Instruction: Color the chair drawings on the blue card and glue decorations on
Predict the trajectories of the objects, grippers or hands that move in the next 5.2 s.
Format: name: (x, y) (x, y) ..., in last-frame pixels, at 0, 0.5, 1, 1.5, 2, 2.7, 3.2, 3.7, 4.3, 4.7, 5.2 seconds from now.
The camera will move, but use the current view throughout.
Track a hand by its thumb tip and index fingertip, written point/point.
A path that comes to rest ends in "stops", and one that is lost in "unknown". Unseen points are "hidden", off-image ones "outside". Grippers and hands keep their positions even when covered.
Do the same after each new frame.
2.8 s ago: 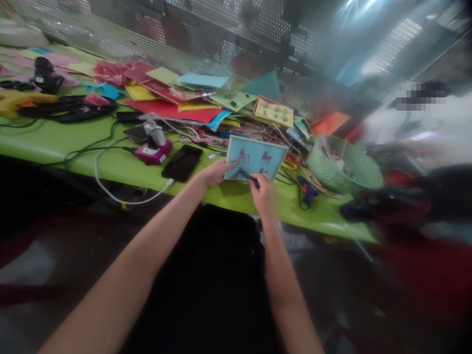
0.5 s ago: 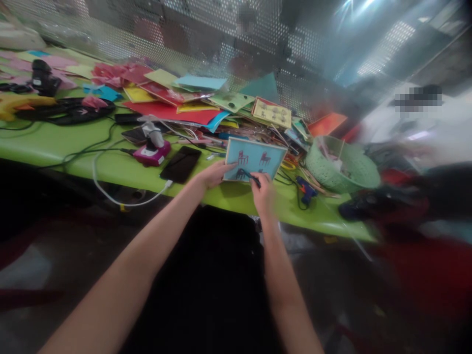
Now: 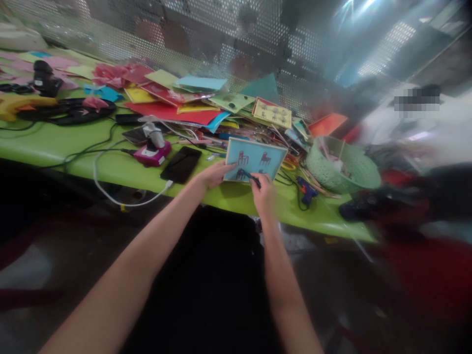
blue card with chair drawings: (254, 162) (254, 163) (253, 161) (252, 161) (251, 160) (250, 160) (249, 159) (247, 156) stops
dark marker pen: (253, 178) (250, 180) (261, 178) (283, 178) (287, 180) (286, 180) (272, 180) (249, 175) stops
left hand: (239, 164)/(242, 165) (239, 165)/(242, 165) (237, 163)/(241, 163) (236, 161)/(241, 162) (233, 160)/(238, 160) (233, 160)/(237, 158) (233, 158)/(238, 158) (232, 155)/(237, 157) stops
right hand: (253, 179)/(250, 176) (250, 179)/(246, 176) (259, 178)/(258, 173) (283, 177)/(280, 177) (288, 177)/(281, 178) (286, 177)/(280, 178) (268, 178)/(266, 176) (246, 176)/(242, 172) stops

